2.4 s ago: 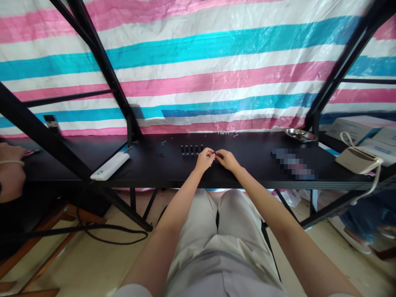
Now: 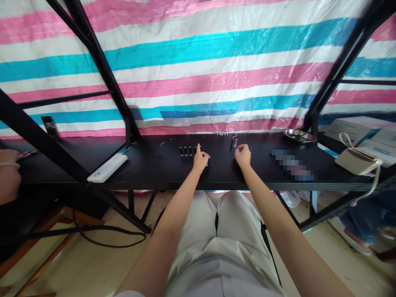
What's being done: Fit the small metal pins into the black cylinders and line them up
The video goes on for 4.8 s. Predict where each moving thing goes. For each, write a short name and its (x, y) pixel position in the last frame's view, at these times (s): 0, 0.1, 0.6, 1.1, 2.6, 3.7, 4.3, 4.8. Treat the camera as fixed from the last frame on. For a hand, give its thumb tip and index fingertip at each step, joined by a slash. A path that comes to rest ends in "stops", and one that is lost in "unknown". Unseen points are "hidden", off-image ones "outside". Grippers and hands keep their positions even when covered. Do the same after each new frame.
small black cylinder with metal tip: (200, 149) (201, 150) (210, 155) (210, 155) (210, 154) (218, 150) (219, 156) (232, 144)
left hand: (206, 157)/(199, 143) (206, 156)/(202, 145) (211, 151)/(210, 153) (209, 151)/(210, 152) (207, 148)/(208, 159) (208, 154)/(208, 152) (212, 160)/(212, 155) (211, 160)/(212, 156)
right hand: (239, 150)/(238, 148) (238, 150)/(238, 148) (224, 153)/(222, 151) (217, 155)/(216, 155) (218, 155)/(216, 154) (223, 152)/(221, 152) (219, 155)/(218, 155) (232, 147)/(231, 148)

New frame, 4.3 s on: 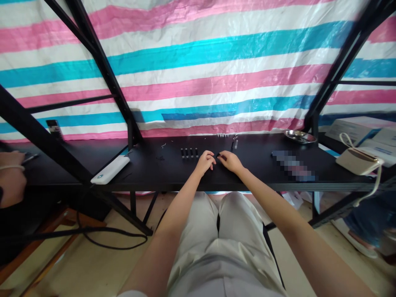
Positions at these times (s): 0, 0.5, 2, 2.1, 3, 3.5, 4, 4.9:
small black cylinder with metal tip: (220, 157) (233, 145) hidden hidden hidden hidden hidden hidden
small black cylinder with metal tip: (197, 152) (197, 152) hidden (196, 151) (203, 153) (210, 154) stops
right hand: (220, 156)/(219, 156) (232, 148)/(232, 149) (236, 152)/(237, 152) (235, 152)/(235, 153) (218, 155)/(219, 160) (218, 153)/(217, 155) stops

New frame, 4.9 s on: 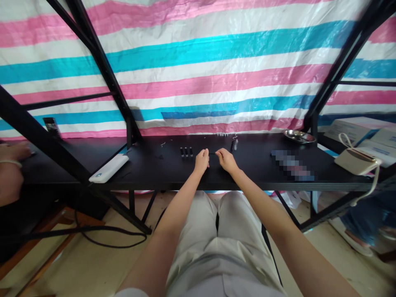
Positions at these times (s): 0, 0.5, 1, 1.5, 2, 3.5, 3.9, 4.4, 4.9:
small black cylinder with metal tip: (212, 153) (210, 154) (212, 150) (220, 151) (221, 151) (213, 153) (218, 156) (232, 144) hidden
right hand: (217, 152)/(216, 155) (216, 154)/(215, 156) (218, 152)/(217, 149) (221, 150)/(222, 150) (223, 149)/(225, 149) (218, 155)/(215, 153) (218, 155)/(218, 154) (231, 149)/(232, 150) (234, 152)/(236, 153)

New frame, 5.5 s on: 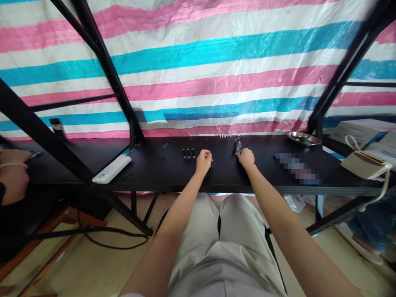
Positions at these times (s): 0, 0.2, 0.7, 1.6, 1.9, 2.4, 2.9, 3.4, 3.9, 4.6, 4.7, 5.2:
small black cylinder with metal tip: (193, 153) (193, 153) (194, 152) (205, 155) (216, 153) (217, 154) (215, 153) (215, 155) (216, 153) (236, 149) stops
left hand: (210, 154)/(210, 154) (203, 153)/(198, 145) (203, 154)/(189, 146) (205, 149)/(205, 150) (212, 152)/(213, 151) (213, 153)/(214, 152) (211, 151)/(211, 153) (211, 152)/(212, 154) (210, 152)/(209, 154) (217, 157)/(216, 159) stops
right hand: (236, 154)/(240, 155) (237, 155)/(241, 155) (238, 155)/(239, 157) (229, 153)/(230, 156) (222, 156)/(222, 154) (222, 156)/(221, 155) (222, 156)/(221, 154) (220, 157)/(219, 153) (222, 156)/(221, 154) (234, 153)/(234, 154) (235, 152)/(235, 154) (237, 153)/(237, 155)

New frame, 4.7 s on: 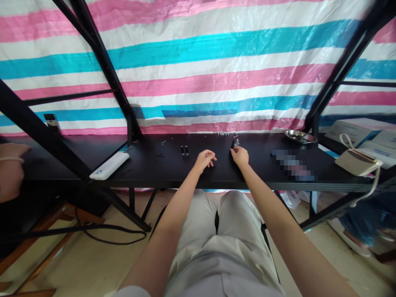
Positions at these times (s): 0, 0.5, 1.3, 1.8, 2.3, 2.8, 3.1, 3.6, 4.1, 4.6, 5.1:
small black cylinder with metal tip: (186, 149) (186, 149) (186, 149) (186, 149) (187, 149) (201, 153) (213, 150) (214, 151) (215, 152) (217, 156) (233, 147)
left hand: (215, 154)/(214, 156) (216, 155)/(214, 157) (214, 154)/(213, 156) (198, 150)/(182, 144) (196, 151)/(186, 144) (200, 147)/(200, 147) (209, 150)/(210, 149) (210, 150)/(210, 149) (208, 149)/(207, 150) (216, 155)/(215, 155) (216, 156)/(215, 156)
right hand: (232, 150)/(232, 151) (234, 151)/(235, 152) (234, 153)/(237, 154) (235, 150)/(242, 150) (238, 153)/(239, 153) (233, 150)/(234, 150) (219, 154)/(219, 150) (220, 154)/(220, 152) (220, 155)/(219, 154) (219, 158)/(217, 157) (231, 152)/(231, 154)

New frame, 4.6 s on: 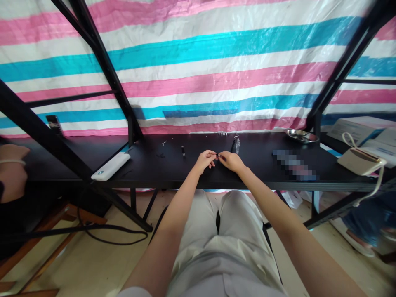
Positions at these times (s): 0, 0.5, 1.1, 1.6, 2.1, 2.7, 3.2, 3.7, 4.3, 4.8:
small black cylinder with metal tip: (217, 156) (234, 147) (234, 148) hidden hidden hidden hidden hidden hidden hidden
small black cylinder with metal tip: (183, 150) (183, 150) (183, 150) (183, 150) (183, 150) (193, 150) (208, 151) (215, 155) stops
left hand: (217, 155)/(216, 155) (217, 156)/(216, 156) (217, 157)/(215, 157) (192, 151)/(183, 147) (195, 152)/(178, 150) (196, 145)/(197, 148) (209, 149)/(207, 151) (216, 153)/(214, 153) (213, 150)/(211, 151) (215, 153)/(213, 153)
right hand: (220, 158)/(218, 157) (232, 152)/(232, 153) (234, 153)/(236, 155) (234, 155)/(237, 156) (236, 154)/(239, 156) (242, 150)/(240, 150) (237, 149)/(235, 146) (219, 157)/(219, 155) stops

